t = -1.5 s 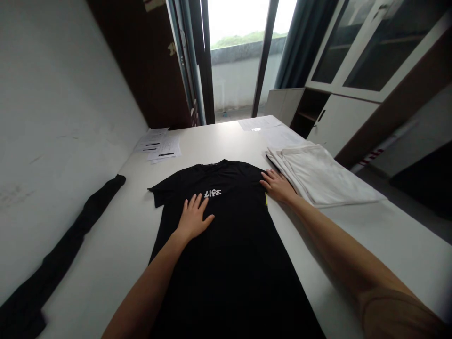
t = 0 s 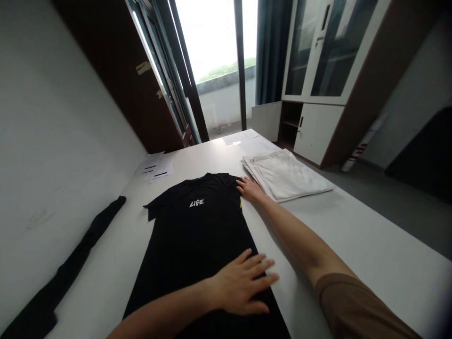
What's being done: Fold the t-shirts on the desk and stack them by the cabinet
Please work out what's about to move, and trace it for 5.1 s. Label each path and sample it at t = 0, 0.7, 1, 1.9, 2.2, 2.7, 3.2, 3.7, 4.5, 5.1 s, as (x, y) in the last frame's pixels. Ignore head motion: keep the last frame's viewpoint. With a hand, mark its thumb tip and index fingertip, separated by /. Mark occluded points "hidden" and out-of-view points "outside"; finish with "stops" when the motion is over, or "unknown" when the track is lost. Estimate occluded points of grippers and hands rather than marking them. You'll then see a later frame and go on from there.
black printed t-shirt: (200, 245) (199, 247) (198, 247) (184, 259) (179, 257) (176, 257) (180, 256) (184, 251) (192, 251) (188, 255)
left hand: (270, 309)/(277, 273) (266, 302)/(274, 293) (273, 326)/(281, 328) (216, 311)/(223, 308) (195, 311)/(204, 312) (190, 324)/(199, 323) (200, 313)/(205, 296) (218, 305)/(222, 269) (161, 268)/(160, 250) (144, 281)/(143, 267)
right hand: (238, 187)/(236, 181) (243, 184)/(240, 180) (243, 182)/(239, 180) (203, 177)/(200, 177) (189, 180)/(185, 180) (178, 187)/(175, 186) (192, 191)/(195, 185) (190, 191)/(196, 183) (194, 189)/(199, 181) (148, 210)/(151, 203)

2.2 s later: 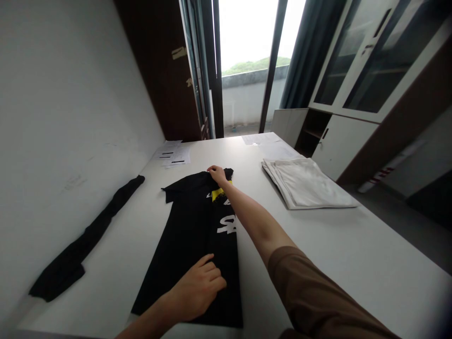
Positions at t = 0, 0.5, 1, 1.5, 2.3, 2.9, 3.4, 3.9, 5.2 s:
black printed t-shirt: (199, 240) (196, 240) (198, 239) (201, 236) (207, 238) (204, 240) (205, 241) (215, 231) (218, 228)
left hand: (216, 289)/(225, 292) (210, 299)/(219, 300) (220, 292)/(225, 279) (236, 289)/(242, 258) (181, 246)/(181, 230) (165, 254)/(164, 242) (167, 261)/(165, 246) (217, 272)/(226, 257) (222, 245)/(230, 239)
right hand: (211, 172)/(207, 171) (199, 176)/(196, 174) (211, 182)/(213, 178) (209, 183)/(215, 176) (212, 181)/(216, 174) (168, 193)/(171, 186) (177, 180)/(177, 179) unknown

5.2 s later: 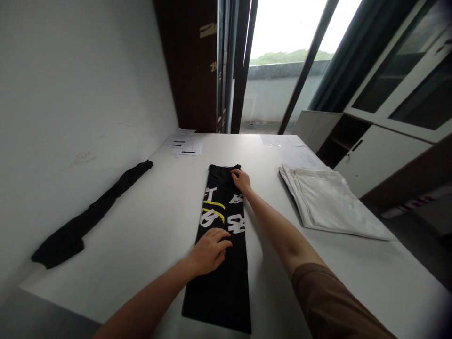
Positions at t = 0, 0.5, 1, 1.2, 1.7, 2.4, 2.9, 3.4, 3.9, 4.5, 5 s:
left hand: (223, 251)/(233, 247) (223, 249)/(227, 251) (224, 249)/(229, 250) (223, 249)/(229, 249) (223, 251)/(227, 248) (230, 263)/(236, 239) stops
right hand: (234, 173)/(231, 172) (226, 169)/(227, 168) (215, 170)/(214, 163) (215, 170)/(211, 162) (212, 165)/(209, 165) (225, 170)/(225, 169) (233, 170)/(233, 169) (210, 181)/(208, 175) (211, 170)/(215, 164) (230, 184)/(232, 176) (241, 178)/(239, 174)

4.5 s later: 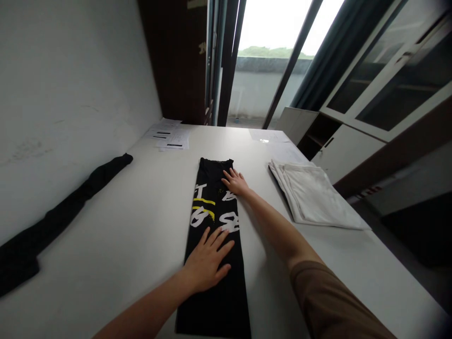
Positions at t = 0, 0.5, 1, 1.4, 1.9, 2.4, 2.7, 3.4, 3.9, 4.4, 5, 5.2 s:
right hand: (222, 182)/(224, 173) (233, 175)/(231, 170) (217, 170)/(221, 163) (216, 179)/(221, 176) (219, 170)/(219, 170) (219, 171)/(223, 169) (218, 172)/(215, 170) (210, 178)/(211, 170) (213, 176)/(217, 168) (213, 176)/(220, 167) unknown

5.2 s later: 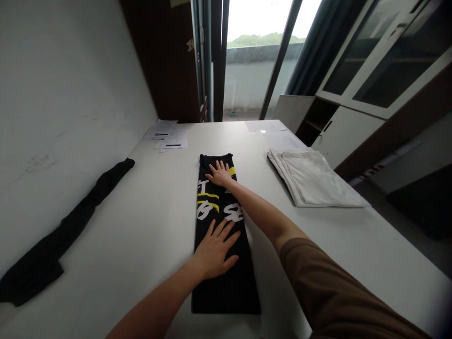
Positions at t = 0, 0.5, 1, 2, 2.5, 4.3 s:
black printed t-shirt: (220, 220) (220, 218) (219, 217) (223, 234) (222, 234) (219, 224)
left hand: (239, 259)/(242, 234) (238, 259)/(241, 234) (238, 257)/(241, 231) (210, 289)/(231, 273) (196, 308)/(216, 281) (204, 187)/(207, 191)
right hand: (205, 176)/(208, 166) (197, 173)/(200, 164) (197, 164)/(201, 157) (270, 299)/(253, 270) (250, 313)/(228, 285) (229, 187)/(231, 183)

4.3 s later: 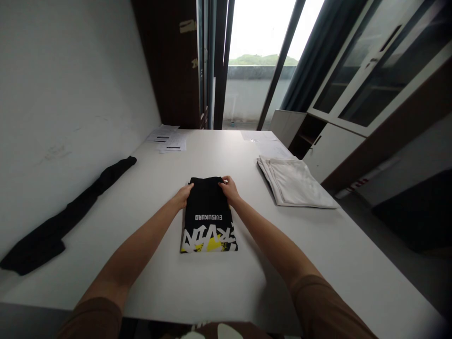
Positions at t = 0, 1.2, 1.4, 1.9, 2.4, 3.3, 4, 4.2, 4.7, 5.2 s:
left hand: (198, 182)/(200, 186) (220, 234)/(223, 218) (218, 248)/(226, 231) (237, 280)/(251, 258) (207, 199)/(208, 190) (208, 229)/(208, 209) (200, 236)/(201, 213) (201, 238)/(205, 215) (206, 242)/(219, 227) (208, 249)/(223, 236)
right hand: (219, 183)/(222, 180) (214, 187)/(209, 182) (208, 194)/(204, 187) (213, 191)/(211, 182) (219, 199)/(219, 188) (214, 233)/(217, 210) (218, 228)/(220, 206) (216, 216)/(217, 198) (216, 197)/(217, 185) (206, 200)/(201, 190)

